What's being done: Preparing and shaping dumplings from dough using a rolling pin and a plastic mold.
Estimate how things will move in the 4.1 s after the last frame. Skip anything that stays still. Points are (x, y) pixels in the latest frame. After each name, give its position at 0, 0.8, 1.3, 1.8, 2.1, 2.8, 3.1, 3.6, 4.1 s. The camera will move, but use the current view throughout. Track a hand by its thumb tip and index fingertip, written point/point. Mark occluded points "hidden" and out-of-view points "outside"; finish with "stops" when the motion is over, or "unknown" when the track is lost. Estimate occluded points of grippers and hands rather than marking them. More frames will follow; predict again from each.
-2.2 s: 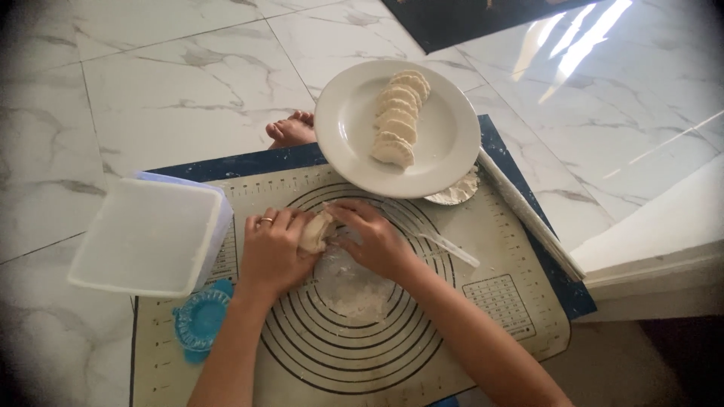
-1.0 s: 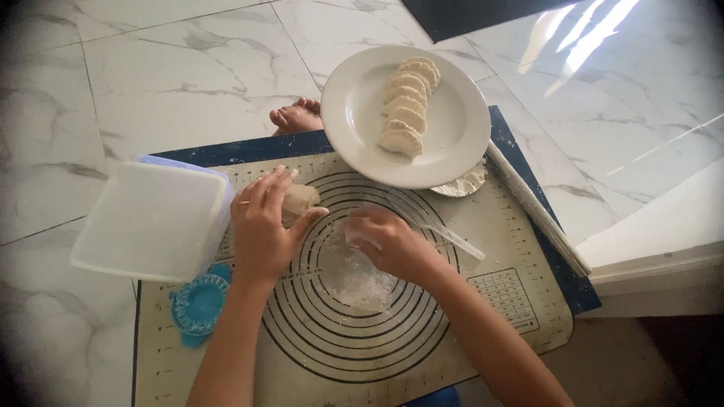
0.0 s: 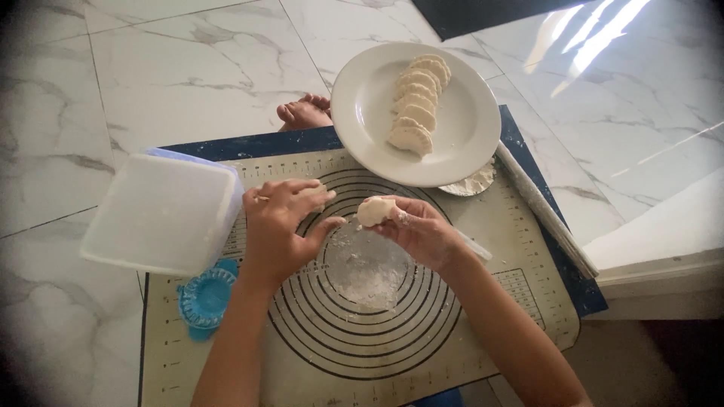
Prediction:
small piece of dough: (374, 211) (370, 223) (368, 225) (366, 225) (364, 225) (351, 237) (352, 233) stops
left hand: (346, 221)/(336, 195) (353, 226)/(354, 221) (349, 225)/(350, 223) (353, 224)/(351, 223) (342, 214)/(341, 213) (314, 197)/(309, 197) (350, 223)/(348, 219) (350, 247)/(344, 223) (350, 247)/(342, 221)
right hand: (398, 208)/(373, 198) (371, 237)/(362, 215) (369, 238)/(360, 216) (368, 236)/(358, 216) (368, 237)/(358, 218) (355, 248)/(342, 228) (354, 231)/(355, 214) (449, 218)/(441, 210) (508, 178)/(501, 174)

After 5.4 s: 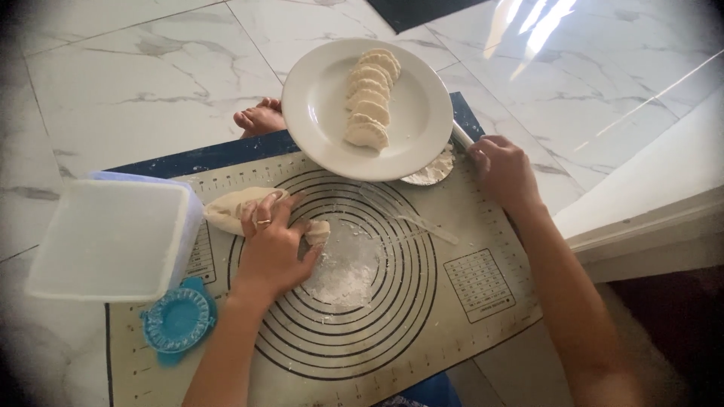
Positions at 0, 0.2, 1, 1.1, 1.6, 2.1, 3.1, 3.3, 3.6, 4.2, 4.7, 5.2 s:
small piece of dough: (318, 232) (318, 232) (319, 230) (322, 229) (325, 238) (317, 237) (309, 232) (323, 237) (329, 245) (319, 260) (324, 239) (332, 245)
left hand: (316, 249)/(310, 226) (318, 249)/(309, 227) (327, 244)/(311, 228) (329, 241)/(316, 224) (327, 263)/(315, 230) (322, 234)/(311, 235) (296, 228)/(285, 213) (296, 227)/(285, 211) (309, 258)/(307, 237) (297, 244)/(305, 223) (317, 245)/(307, 231) (334, 264)/(321, 236)
right hand: (477, 147)/(470, 149) (476, 148)/(469, 149) (475, 164)/(472, 165) (470, 180)/(466, 180) (344, 245)/(343, 243) (326, 235)/(313, 227) (315, 223)/(307, 220) (330, 229)/(320, 225) (340, 241)/(330, 232) (322, 265)/(317, 257) (333, 245)/(322, 246) (344, 253)/(335, 236)

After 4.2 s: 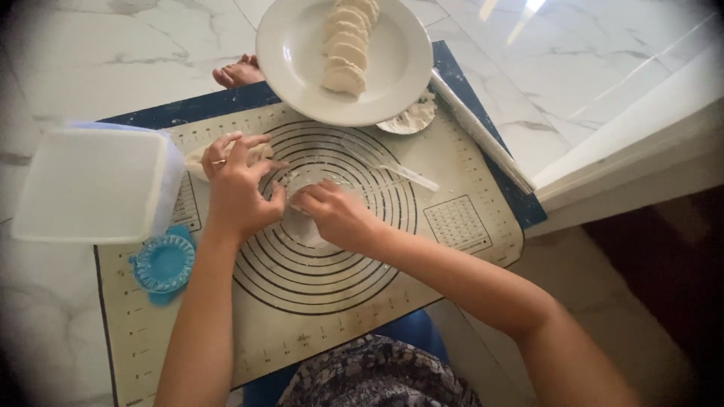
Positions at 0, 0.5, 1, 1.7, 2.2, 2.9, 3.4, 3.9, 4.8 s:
small piece of dough: (299, 203) (303, 184) (312, 191) (309, 186) (312, 191) (305, 191) (305, 191) (314, 193) (306, 187)
left hand: (274, 186)/(282, 166) (296, 189)/(286, 177) (315, 210)/(301, 185) (301, 189)/(297, 185) (301, 195)/(296, 177) (303, 203)/(293, 159) (304, 201)/(297, 187) (306, 197)/(302, 194) (302, 198)/(291, 192)
right hand: (301, 209)/(296, 201) (312, 190)/(301, 191) (323, 196)/(313, 179) (312, 180)/(304, 175) (328, 203)/(314, 178) (311, 190)/(301, 182) (328, 200)/(310, 195) (320, 197)/(309, 180) (318, 193)/(311, 191)

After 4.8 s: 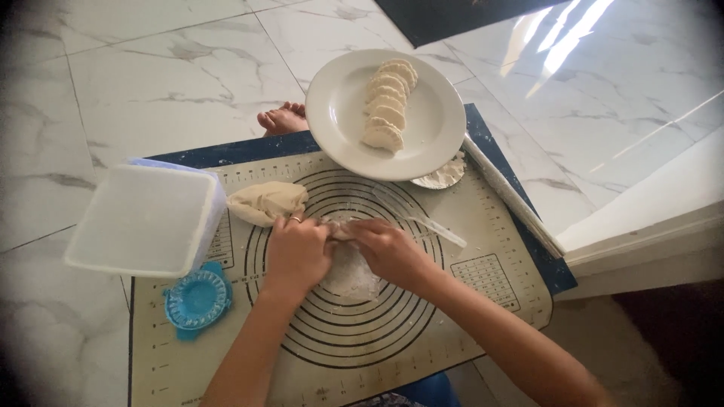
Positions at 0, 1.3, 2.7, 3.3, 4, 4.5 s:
left hand: (334, 241)/(324, 234) (341, 242)/(338, 229) (340, 243)/(338, 231) (335, 235)/(338, 227) (338, 244)/(334, 211) (338, 244)/(338, 233)
right hand: (351, 239)/(345, 236) (362, 247)/(352, 224) (352, 235)/(349, 229) (359, 244)/(350, 229) (351, 234)/(343, 225) (363, 250)/(348, 239)

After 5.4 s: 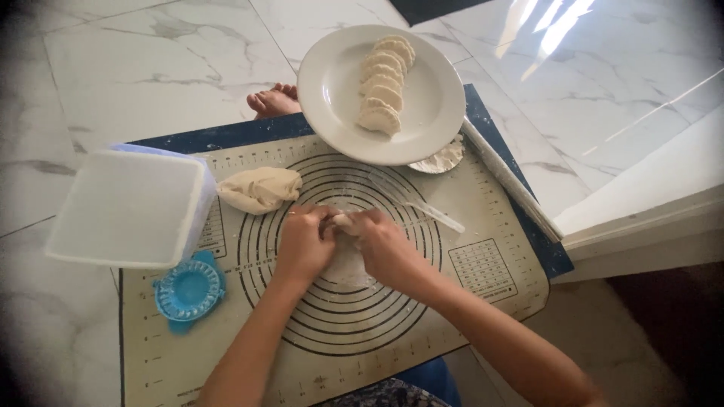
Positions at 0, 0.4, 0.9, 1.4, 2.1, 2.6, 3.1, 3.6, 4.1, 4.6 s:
left hand: (333, 229)/(336, 219) (336, 238)/(332, 196) (339, 225)/(328, 199) (337, 226)/(338, 217) (334, 220)/(331, 216) (342, 234)/(332, 189) (337, 224)/(336, 211) (343, 225)/(340, 220) (338, 222)/(338, 213) (343, 233)/(337, 191)
right hand: (355, 238)/(347, 225) (362, 229)/(346, 213) (353, 220)/(343, 211) (352, 224)/(343, 216) (363, 222)/(348, 212) (350, 231)/(343, 218) (365, 230)/(349, 220) (357, 225)/(345, 216) (366, 229)/(353, 219) (349, 217)/(341, 209)

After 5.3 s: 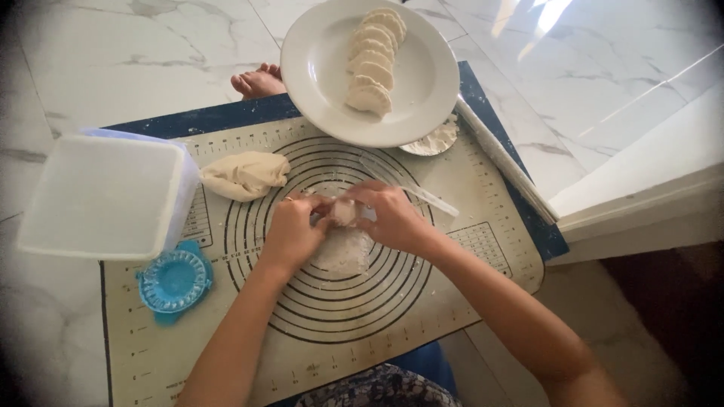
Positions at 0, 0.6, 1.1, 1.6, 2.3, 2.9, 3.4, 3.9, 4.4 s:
left hand: (334, 219)/(332, 206) (336, 216)/(333, 207) (337, 218)/(328, 195) (333, 225)/(329, 184) (329, 215)/(329, 198) (333, 227)/(332, 208) (331, 207)/(332, 188) (335, 216)/(334, 195) (329, 214)/(330, 200)
right hand: (351, 224)/(339, 197) (358, 213)/(346, 202) (367, 215)/(354, 204) (349, 226)/(340, 200) (352, 219)/(344, 187) (352, 222)/(353, 210) (349, 215)/(347, 189) (343, 220)/(340, 216) (351, 228)/(346, 201)

